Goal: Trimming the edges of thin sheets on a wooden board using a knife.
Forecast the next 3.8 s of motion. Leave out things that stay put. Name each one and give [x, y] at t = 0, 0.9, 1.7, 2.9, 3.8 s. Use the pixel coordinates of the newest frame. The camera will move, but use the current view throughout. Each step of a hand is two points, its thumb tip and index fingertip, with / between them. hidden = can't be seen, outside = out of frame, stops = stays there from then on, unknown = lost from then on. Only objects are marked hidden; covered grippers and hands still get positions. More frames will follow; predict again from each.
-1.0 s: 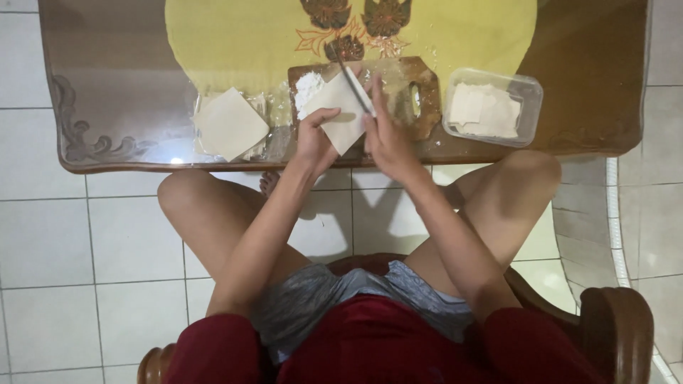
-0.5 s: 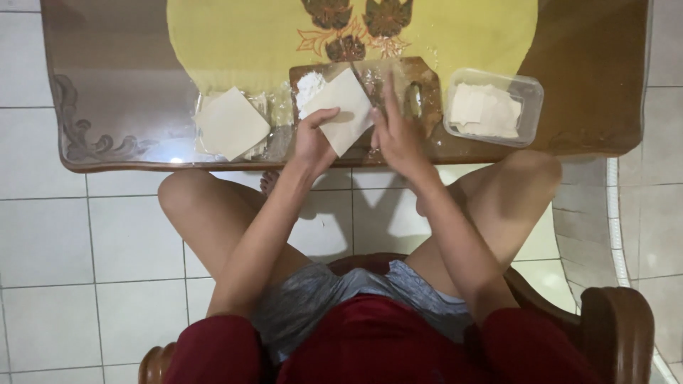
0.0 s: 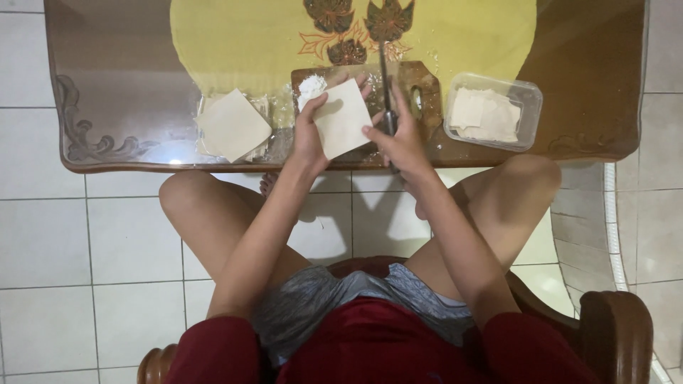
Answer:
square stack of pale dough sheets: [341, 117] [356, 109] [347, 102] [349, 105] [343, 111]
dark-handled knife: [387, 102] [403, 103] [381, 98] [386, 96] [407, 92]
left hand: [329, 95]/[349, 75] [352, 98]/[372, 75] [351, 113]/[364, 102] [353, 114]/[364, 116] [342, 110]/[344, 67]
right hand: [363, 130]/[395, 76] [373, 129]/[401, 84] [370, 119]/[380, 74] [374, 115]/[388, 77] [390, 106]/[407, 69]

